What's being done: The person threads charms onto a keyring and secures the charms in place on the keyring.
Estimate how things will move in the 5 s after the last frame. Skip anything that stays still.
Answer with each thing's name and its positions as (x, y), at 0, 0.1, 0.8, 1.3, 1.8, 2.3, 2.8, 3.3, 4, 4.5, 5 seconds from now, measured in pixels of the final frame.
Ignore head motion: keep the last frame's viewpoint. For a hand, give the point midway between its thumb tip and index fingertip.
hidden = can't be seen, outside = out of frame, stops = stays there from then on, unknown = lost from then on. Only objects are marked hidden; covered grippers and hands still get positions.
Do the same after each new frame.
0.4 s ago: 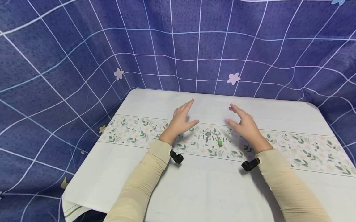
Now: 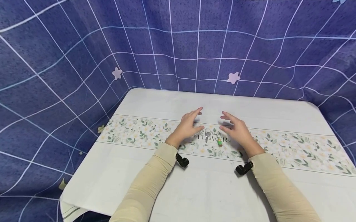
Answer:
small silver key: (207, 135) (207, 135) (207, 135) (207, 135) (208, 135) (209, 134) (209, 133) (210, 130) (212, 130) stops
green charm with keyring: (220, 142) (220, 142) (220, 142) (220, 142) (220, 142) (219, 142) (220, 142) (220, 139) (217, 131) stops
left hand: (199, 117) (200, 118) (205, 126) (205, 127) (206, 127) (206, 127) (206, 125) (205, 122) (206, 119) stops
right hand: (218, 119) (217, 121) (213, 129) (213, 130) (213, 129) (214, 128) (216, 125) (216, 123) stops

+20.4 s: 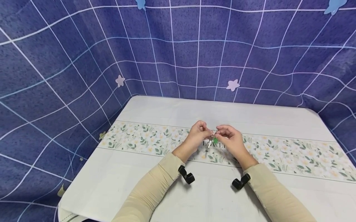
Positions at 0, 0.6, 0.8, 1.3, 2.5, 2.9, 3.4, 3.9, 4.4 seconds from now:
green charm with keyring: (215, 141) (213, 141) (213, 141) (211, 141) (215, 138) (221, 134) (224, 128) (224, 124) (224, 121)
left hand: (205, 130) (203, 128) (202, 127) (202, 126) (199, 125) (199, 128) (201, 130) (205, 129) (206, 130)
right hand: (213, 131) (211, 133) (210, 133) (208, 135) (211, 138) (216, 134) (220, 128) (219, 124) (220, 121)

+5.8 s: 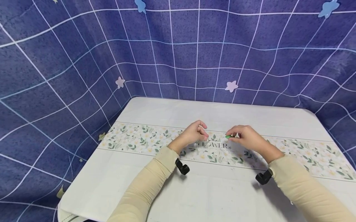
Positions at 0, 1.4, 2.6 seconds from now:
green charm with keyring: (229, 137) (227, 144) (226, 144)

